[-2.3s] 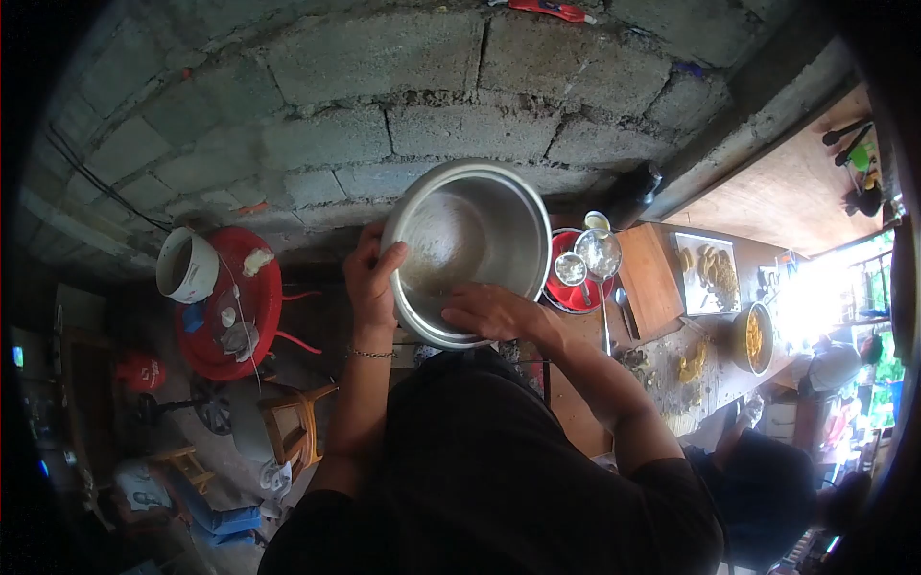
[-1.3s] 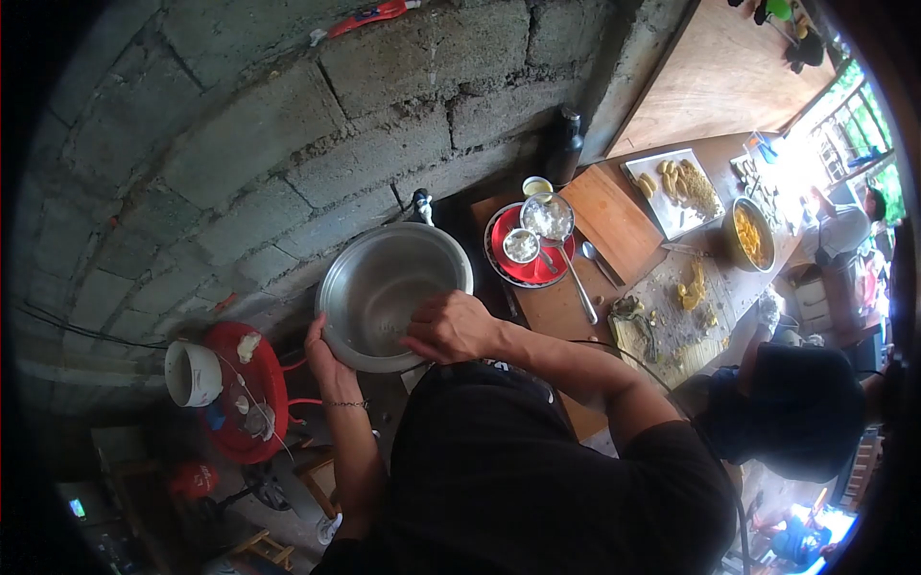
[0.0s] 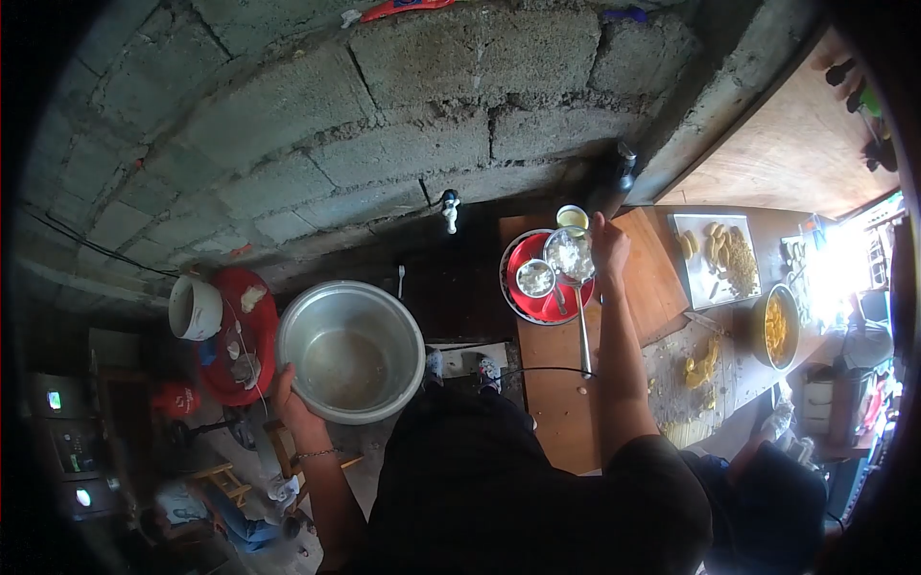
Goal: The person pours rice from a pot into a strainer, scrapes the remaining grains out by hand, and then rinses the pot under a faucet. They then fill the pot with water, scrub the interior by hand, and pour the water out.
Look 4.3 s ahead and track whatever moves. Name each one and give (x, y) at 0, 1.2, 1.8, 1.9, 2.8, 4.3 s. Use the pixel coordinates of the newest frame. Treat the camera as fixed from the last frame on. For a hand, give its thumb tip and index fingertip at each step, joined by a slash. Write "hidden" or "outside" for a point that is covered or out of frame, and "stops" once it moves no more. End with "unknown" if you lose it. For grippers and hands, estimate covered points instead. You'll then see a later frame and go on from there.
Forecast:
metal pot: (350, 352) (354, 324) (417, 288) (429, 287) (449, 282) (444, 278)
left hand: (287, 368)/(289, 357) (308, 329)/(309, 323) (399, 309)/(397, 306) (409, 310)/(408, 308) (431, 306)/(433, 307) (429, 306)/(406, 279)
right hand: (597, 215)/(598, 232) (439, 226)/(447, 231) (437, 206)/(456, 214) (443, 206)/(457, 215) (455, 308)/(457, 298) (449, 281)/(451, 272)

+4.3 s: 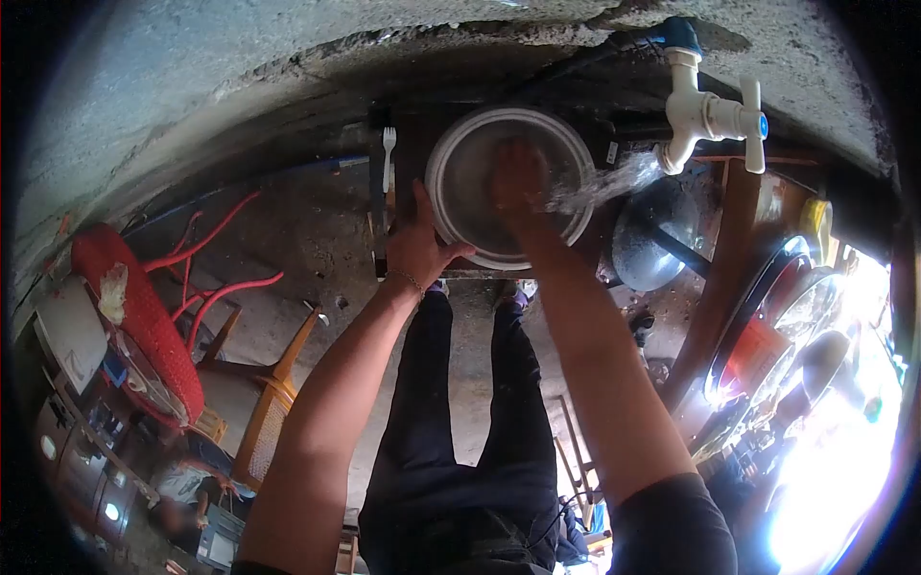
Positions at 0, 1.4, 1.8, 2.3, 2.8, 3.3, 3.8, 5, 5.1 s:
left hand: (471, 248)/(413, 180) (472, 252)/(417, 185) (475, 253)/(419, 185) (476, 253)/(418, 184) (471, 253)/(416, 185) (475, 252)/(416, 178) (465, 255)/(425, 170) (452, 241)/(451, 162) (450, 241)/(448, 161)
right hand: (500, 170)/(504, 149) (460, 190)/(467, 170) (498, 182)/(521, 152) (491, 190)/(506, 159) (498, 181)/(513, 147) (469, 210)/(468, 195) (485, 197)/(479, 173) (469, 215)/(474, 208) (461, 204)/(460, 199)

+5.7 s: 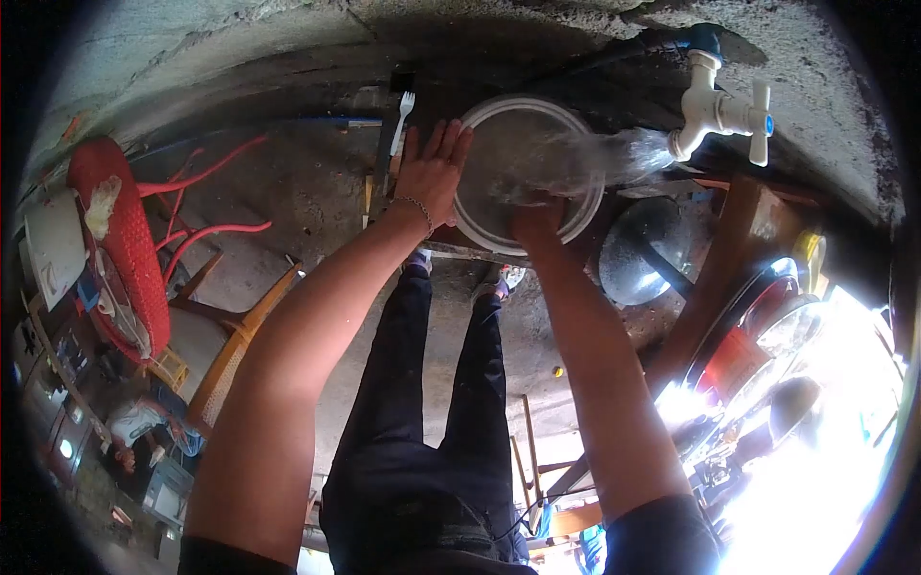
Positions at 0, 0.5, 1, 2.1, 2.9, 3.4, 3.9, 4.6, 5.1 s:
left hand: (448, 213)/(466, 128) (448, 211)/(466, 129) (449, 203)/(475, 128) (450, 210)/(474, 130) (447, 214)/(476, 128) (447, 212)/(476, 127) (445, 195)/(473, 126) (445, 191)/(472, 126) (444, 207)/(470, 127)
right hand: (511, 208)/(525, 185) (525, 229)/(575, 203) (429, 240)/(457, 218) (481, 238)/(480, 223) (461, 193)/(471, 183) (516, 163)/(522, 136) (501, 200)/(526, 171) (512, 192)/(526, 152) (507, 202)/(527, 177)

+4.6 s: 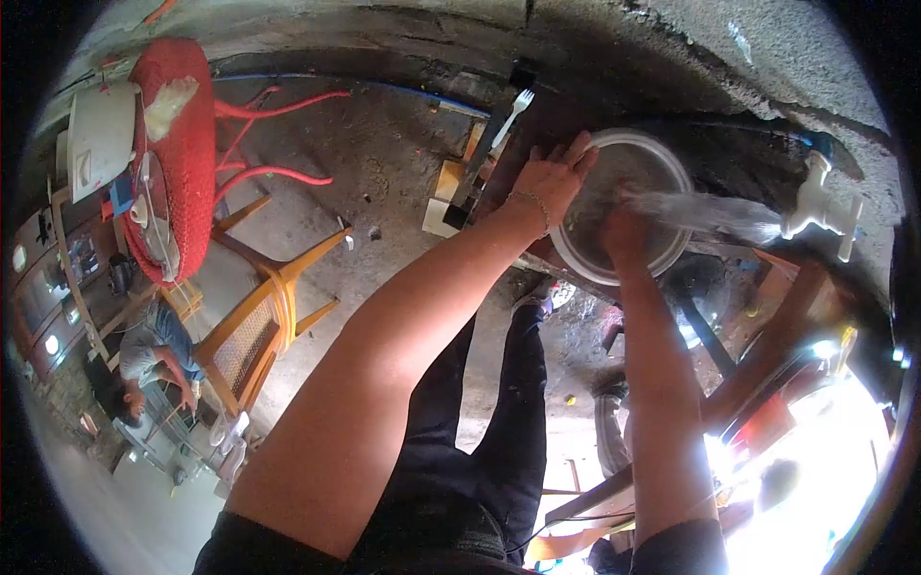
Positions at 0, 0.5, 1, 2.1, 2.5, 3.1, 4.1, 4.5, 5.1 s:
left hand: (547, 198)/(594, 144) (545, 213)/(593, 145) (543, 202)/(593, 144) (545, 194)/(591, 135) (570, 201)/(592, 146) (546, 223)/(589, 160) (544, 225)/(581, 173) stops
right hand: (598, 216)/(620, 182) (589, 224)/(612, 206) (559, 172)/(571, 163) (588, 185)/(600, 158) (569, 234)/(575, 209) (573, 212)/(584, 195) (597, 231)/(606, 211) (582, 189)/(592, 170) (606, 202)/(627, 179)

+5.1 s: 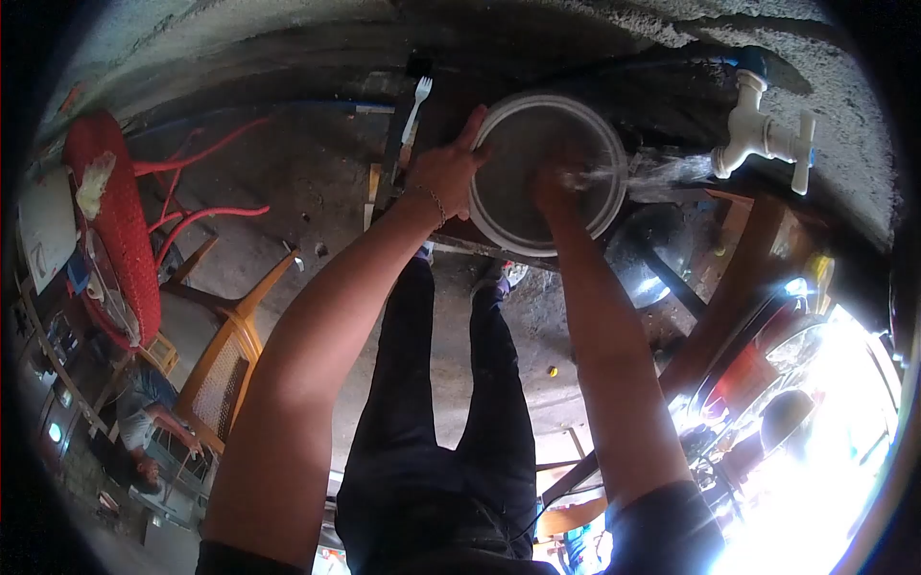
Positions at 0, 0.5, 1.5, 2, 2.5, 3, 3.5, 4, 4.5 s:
left hand: (456, 210)/(489, 151) (457, 215)/(489, 152) (461, 215)/(487, 153) (460, 216)/(492, 143) (460, 221)/(493, 134) (469, 226)/(478, 117) (469, 217)/(478, 114) stops
right hand: (532, 173)/(550, 144) (531, 183)/(536, 163) (499, 208)/(499, 197) (550, 119)/(544, 105) (555, 129)/(562, 119) (495, 168)/(497, 158) (530, 172)/(545, 146) (508, 205)/(518, 190) (504, 212)/(510, 191)

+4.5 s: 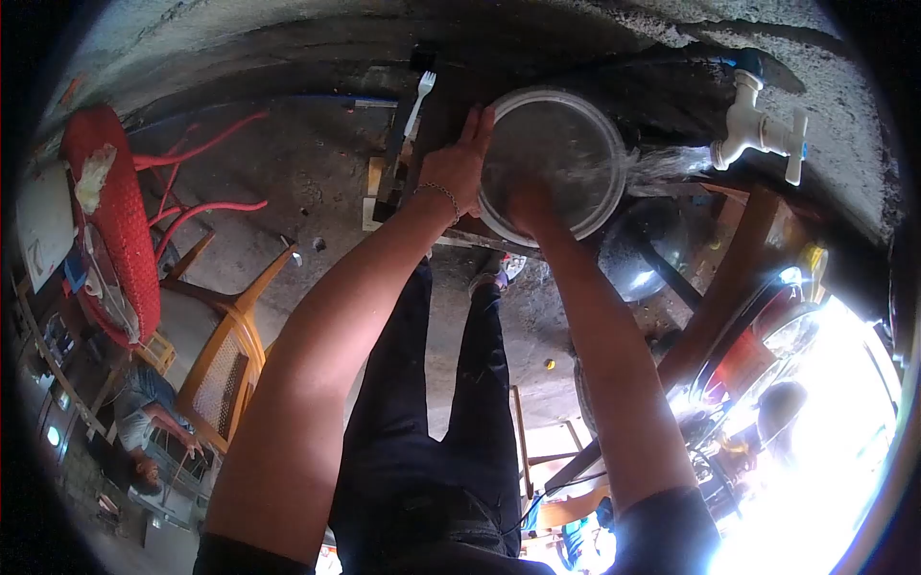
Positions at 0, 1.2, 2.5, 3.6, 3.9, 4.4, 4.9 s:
left hand: (475, 209)/(487, 109) (471, 205)/(488, 110) (474, 209)/(491, 115) (476, 209)/(489, 113) (623, 138)/(620, 82) (797, 164)/(790, 161) (536, 220)/(532, 202)
right hand: (505, 204)/(511, 184) (493, 174)/(508, 154) (487, 184)/(489, 167) (489, 203)/(496, 192) (535, 217)/(543, 200) (535, 229)/(542, 210) (556, 226)/(572, 197)

